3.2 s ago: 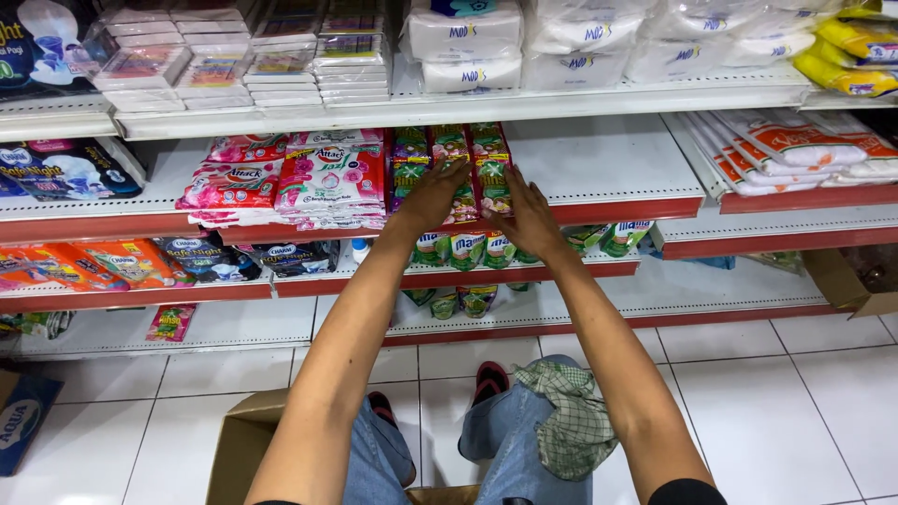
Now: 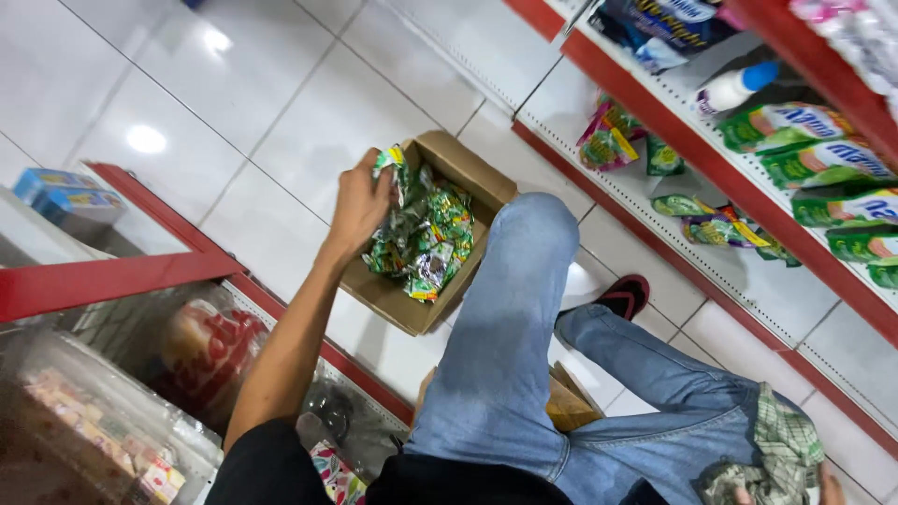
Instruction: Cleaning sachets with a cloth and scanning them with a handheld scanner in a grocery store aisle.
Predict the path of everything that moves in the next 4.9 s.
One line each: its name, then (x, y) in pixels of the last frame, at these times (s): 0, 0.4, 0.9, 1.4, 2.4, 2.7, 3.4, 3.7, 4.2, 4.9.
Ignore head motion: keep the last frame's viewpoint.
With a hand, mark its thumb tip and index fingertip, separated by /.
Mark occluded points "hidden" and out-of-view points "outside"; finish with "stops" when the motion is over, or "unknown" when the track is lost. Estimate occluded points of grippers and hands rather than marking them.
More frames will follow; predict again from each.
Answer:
green Rinso sachet strip: (397, 189) (399, 186) (383, 232) (347, 262) (186, 241) (185, 242) (473, 348) (478, 373) (408, 427) (402, 396)
left hand: (389, 168)/(387, 166) (364, 169)/(373, 167) (325, 180)/(345, 146) (136, 110)/(201, 123) outside outside (383, 472)/(368, 418) (432, 430)/(430, 398) (379, 359)/(406, 345) (396, 409)/(410, 383)
right hand: (794, 486)/(869, 471) (768, 492)/(834, 452) (553, 479)/(545, 424) (426, 443)/(418, 395) (291, 474)/(347, 356) (409, 327)/(399, 301) (510, 290)/(480, 260) (493, 310)/(462, 293) outside (480, 413)/(479, 395)

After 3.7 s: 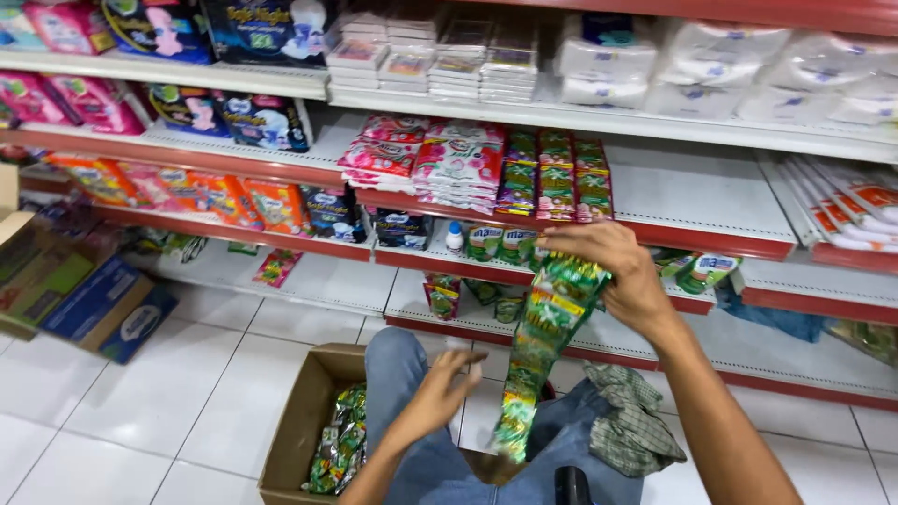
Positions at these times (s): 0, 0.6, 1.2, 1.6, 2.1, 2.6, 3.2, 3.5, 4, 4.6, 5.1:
green Rinso sachet strip: (547, 323) (465, 370) (467, 337) (507, 371) (508, 385) (496, 357) (509, 385) (486, 365) (487, 348) (445, 312) (439, 320)
left hand: (482, 382)/(481, 356) (444, 306)/(468, 300) (461, 346)/(475, 327) (493, 392)/(504, 368) (492, 357)/(500, 353) (473, 304)/(483, 301) (504, 370)/(509, 377) (471, 324)/(484, 339) (458, 297)/(482, 300) (351, 245)/(384, 237) (331, 251)/(372, 224)
right hand: (568, 267)/(544, 243) (472, 448)/(433, 445) (543, 361)/(544, 346) (543, 335)/(543, 340) (550, 353)/(550, 362) (513, 391)/(522, 394) (538, 344)/(532, 344) (509, 386)/(512, 377) (480, 406)/(480, 392) (473, 443)/(471, 422) (486, 450)/(489, 419)

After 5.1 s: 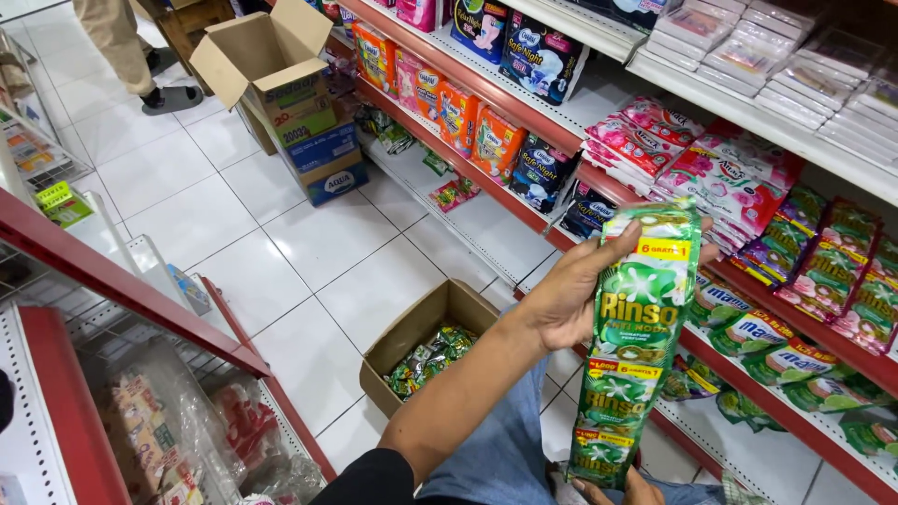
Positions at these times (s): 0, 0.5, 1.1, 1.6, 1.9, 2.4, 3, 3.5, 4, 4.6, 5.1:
green Rinso sachet strip: (631, 344) (637, 329) (662, 425) (656, 443) (656, 473) (671, 447) (671, 435) (671, 431) (652, 427) (657, 424) (654, 419)
green checkered cloth: (739, 491) outside outside outside outside outside outside outside outside outside outside
left hand: (630, 231)/(684, 224) (618, 329)/(650, 303) (650, 422)/(676, 402) (637, 484)/(659, 447) (636, 457)/(664, 447) (642, 461)/(673, 455) (636, 453)/(667, 446) (629, 456)/(653, 442) (625, 428)/(673, 467) (637, 412)/(668, 428) (633, 393)/(673, 403)
right hand: (579, 482)/(595, 457) outside outside (700, 490)/(757, 460) outside (658, 501)/(745, 480) (641, 495)/(718, 465) (647, 484)/(683, 449) (630, 492)/(678, 438) outside/(665, 463) outside/(641, 478)

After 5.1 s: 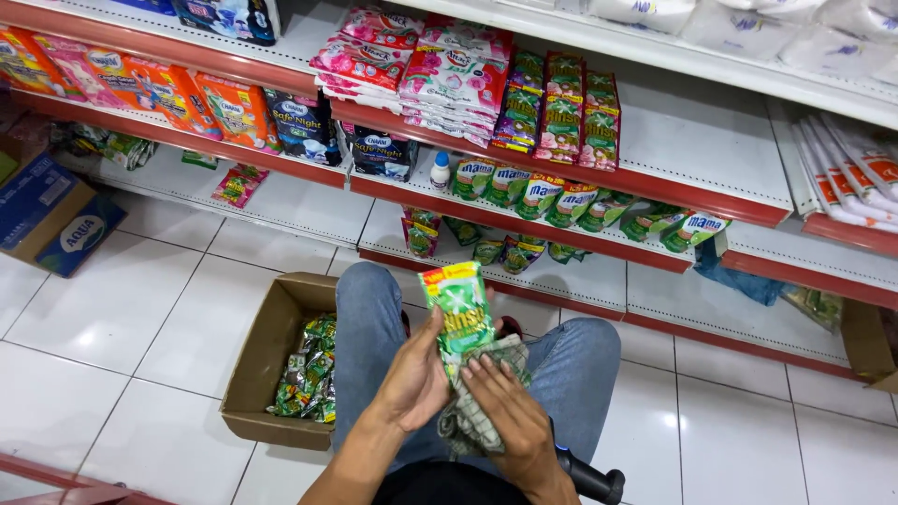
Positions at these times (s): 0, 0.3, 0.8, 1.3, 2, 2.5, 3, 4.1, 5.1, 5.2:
green Rinso sachet strip: (460, 316) (477, 298) (455, 302) (462, 292) (467, 339) (470, 373) (461, 315) (457, 299) (465, 320) (470, 323)
green checkered cloth: (484, 396) (477, 361) (502, 356) (506, 367) (478, 309) (480, 303) (503, 381) (499, 336) (500, 368) (509, 368)
left hand: (433, 305)/(472, 291) (436, 318)/(495, 326) (427, 301)/(463, 290) (415, 271)/(469, 273) (441, 309)/(475, 303) (430, 301)/(480, 304) (408, 276)/(473, 273) (437, 320)/(502, 324) (399, 285)/(485, 285) (401, 286)/(485, 284)
right hand: (468, 413)/(464, 374) (473, 362)/(469, 326) (503, 335)/(502, 330) (493, 360)/(509, 325) (441, 347)/(460, 288) (463, 330)/(456, 290) (486, 386)/(505, 348) (461, 359)/(486, 312) (466, 393)/(480, 350) (464, 393)/(489, 347)

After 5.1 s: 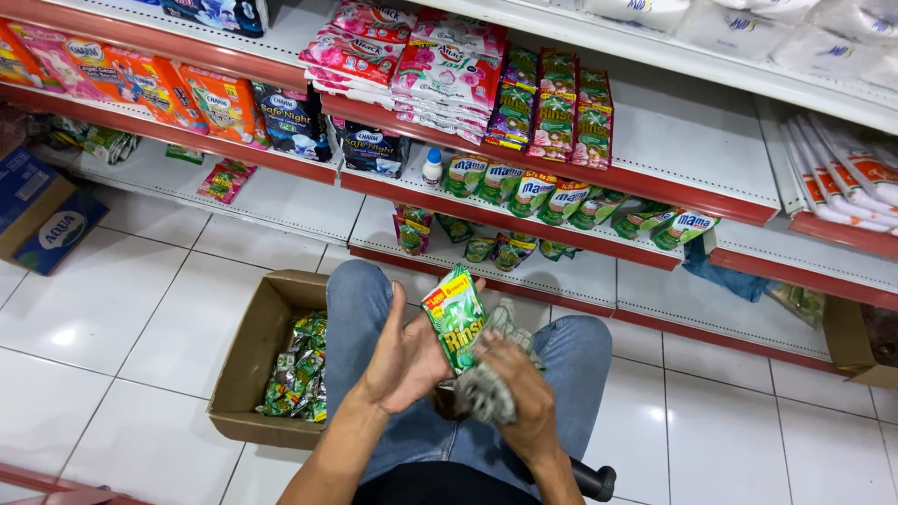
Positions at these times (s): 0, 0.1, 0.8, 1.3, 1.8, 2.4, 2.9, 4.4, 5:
green Rinso sachet strip: (457, 320) (462, 322) (459, 310) (472, 317) (485, 321) (462, 297) (472, 304) (458, 323) (480, 347)
green checkered cloth: (492, 368) (502, 367) (483, 364) (529, 370) (560, 351) (493, 353) (487, 362) (514, 378) (536, 345)
left hand: (391, 285)/(478, 285) (393, 286)/(478, 284) (389, 285)/(480, 283) (412, 283)/(470, 291) (439, 315)/(484, 325) (409, 301)/(479, 300) (405, 304)/(479, 314) (369, 277)/(465, 274) (432, 324)/(487, 330)
right hand: (459, 393)/(472, 350) (457, 393)/(482, 347) (455, 384)/(475, 337) (523, 362)/(534, 330) (578, 326)/(596, 309) (441, 393)/(466, 330) (460, 374)/(465, 339) (512, 372)/(508, 344) (535, 327)/(542, 316)

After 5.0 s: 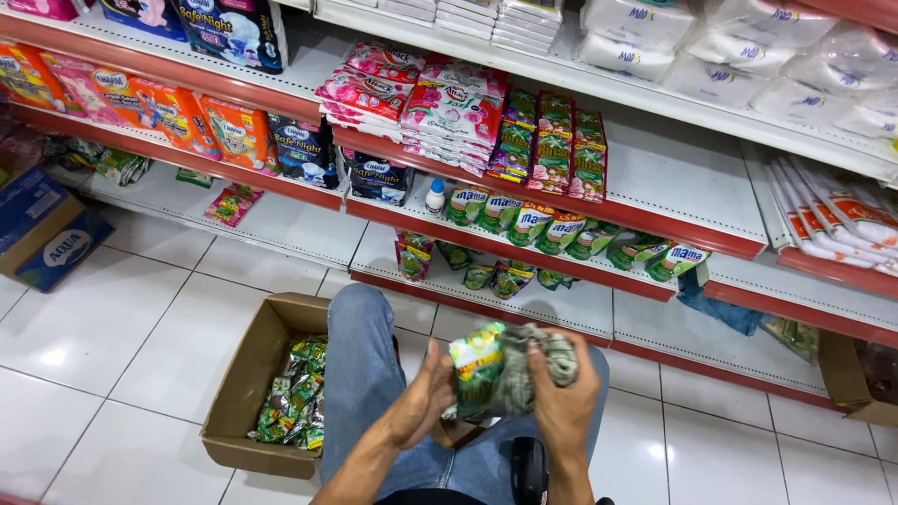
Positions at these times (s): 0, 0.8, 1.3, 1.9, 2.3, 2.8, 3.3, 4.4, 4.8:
green Rinso sachet strip: (476, 368) (437, 351) (472, 341) (456, 343) (468, 361) (470, 364) (443, 322) (460, 342) (476, 368)
green checkered cloth: (530, 365) (508, 353) (505, 379) (496, 390) (521, 385) (553, 370) (484, 376) (512, 375) (525, 382)
left hand: (429, 344)/(482, 351) (424, 336)/(494, 340) (402, 321)/(488, 320) (370, 299)/(467, 298) (406, 327)/(476, 324) (409, 330)/(489, 328) (385, 312)/(461, 295) (404, 312)/(478, 303) (436, 332)/(488, 340)
right hand: (529, 347)/(536, 337) (476, 373)/(489, 335) (476, 405)/(483, 372) (483, 402)/(503, 359) (502, 380)/(516, 348) (545, 367)/(574, 341) (462, 407)/(471, 362) (485, 394)/(519, 349) (501, 376)/(519, 351)

